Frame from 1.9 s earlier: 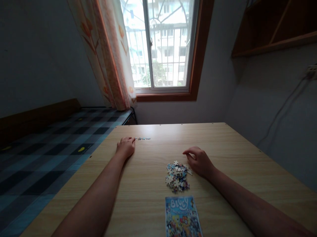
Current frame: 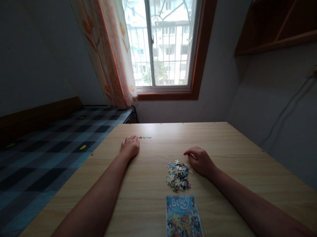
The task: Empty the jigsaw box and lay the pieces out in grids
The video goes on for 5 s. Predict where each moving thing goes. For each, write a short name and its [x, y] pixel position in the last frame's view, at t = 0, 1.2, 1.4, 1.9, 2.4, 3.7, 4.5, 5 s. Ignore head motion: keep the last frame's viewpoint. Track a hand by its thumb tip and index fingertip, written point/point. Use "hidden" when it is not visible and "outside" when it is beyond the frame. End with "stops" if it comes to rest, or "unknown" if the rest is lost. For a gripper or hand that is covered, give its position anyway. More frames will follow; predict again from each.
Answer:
pale blue jigsaw piece: hidden hidden hidden hidden hidden hidden [177, 160] [148, 147]
left hand: [138, 141]/[138, 138] [151, 142]/[149, 137] [151, 142]/[149, 136] [167, 153]/[161, 160] [169, 152]/[160, 159] [170, 158]/[166, 159] [176, 159]/[181, 159] [140, 149]/[139, 149]
right hand: [189, 155]/[184, 156] [189, 155]/[183, 156] [190, 153]/[184, 154] [192, 148]/[187, 147] [191, 155]/[189, 154] [187, 157]/[186, 157] [192, 152]/[187, 152] [192, 152]/[187, 152]

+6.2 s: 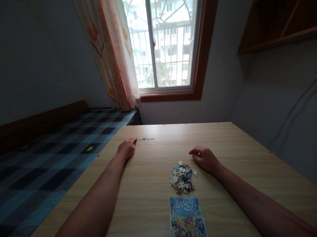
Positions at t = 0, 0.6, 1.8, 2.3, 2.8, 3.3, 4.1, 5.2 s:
white-backed jigsaw piece: [195, 172] [195, 172] hidden [196, 169] [198, 159] [192, 152] hidden [151, 142]
left hand: [135, 142]/[137, 140] [135, 142]/[138, 141] [143, 140]/[141, 142] [168, 159]/[159, 164] [167, 157]/[159, 161] [167, 156]/[161, 160] [188, 161]/[186, 158] [149, 143]/[152, 143]
right hand: [195, 155]/[189, 155] [194, 154]/[190, 156] [191, 162]/[187, 159] [198, 168]/[196, 165] [201, 159]/[201, 160] [194, 153]/[194, 155] [198, 144]/[196, 147] [198, 146]/[196, 149]

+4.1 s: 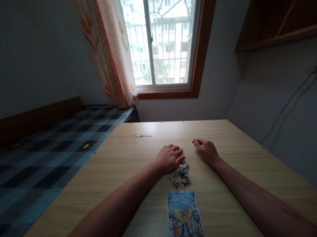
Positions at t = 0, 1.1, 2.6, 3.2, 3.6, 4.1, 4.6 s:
left hand: [184, 157]/[182, 154] [146, 140]/[149, 140] [148, 139]/[150, 139] [148, 139]/[151, 136] [171, 153]/[174, 152] [176, 158]/[178, 158] [176, 158]/[178, 159]
right hand: [195, 141]/[193, 144] [194, 142]/[192, 146] [194, 143]/[192, 147] [191, 147]/[189, 148] [189, 158]/[183, 160] [183, 161]/[182, 161] [184, 151]/[183, 153]

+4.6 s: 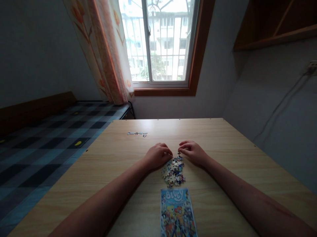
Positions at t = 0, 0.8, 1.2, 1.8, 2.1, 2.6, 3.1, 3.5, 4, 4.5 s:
left hand: [171, 156]/[173, 156] [148, 144]/[146, 147] [137, 139]/[139, 140] [140, 137]/[141, 138] [139, 137]/[140, 137] [144, 137]/[144, 137] [140, 137]/[142, 135] [137, 138]/[140, 137] [137, 137]/[140, 134] [141, 139]/[143, 136]
right hand: [179, 149]/[178, 151] [188, 147]/[182, 149] stops

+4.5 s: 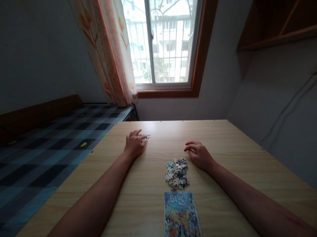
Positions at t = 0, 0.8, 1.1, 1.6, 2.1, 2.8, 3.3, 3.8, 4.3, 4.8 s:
blue and white jigsaw piece: hidden hidden hidden hidden hidden [168, 161] [167, 155] [167, 154] hidden hidden
left hand: [144, 140]/[146, 137] [141, 139]/[144, 136] [143, 139]/[145, 139] [142, 139]/[145, 137] [167, 159]/[163, 159] [168, 164]/[169, 161] [166, 158]/[168, 155] [166, 152]/[168, 151] [176, 160]/[179, 159] [172, 153]/[172, 154]
right hand: [190, 151]/[184, 152] [190, 151]/[185, 152] [191, 151]/[185, 153] [190, 151]/[184, 152] [185, 162]/[181, 158] [187, 158]/[184, 158] [190, 158]/[182, 160] [190, 158]/[181, 161] [189, 159]/[179, 161] [185, 157]/[177, 155]

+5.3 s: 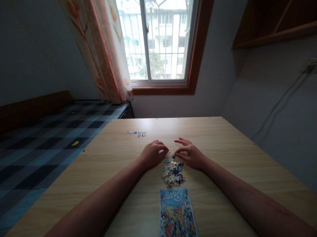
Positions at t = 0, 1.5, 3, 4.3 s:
dark blue jigsaw piece: [173, 156] [181, 154] stops
left hand: [166, 153]/[169, 153] [168, 153]/[173, 150] [131, 141]/[131, 141] [134, 138]/[135, 140]
right hand: [177, 154]/[175, 154] [183, 142]/[178, 144] [184, 148]/[179, 146] [184, 148]/[179, 149]

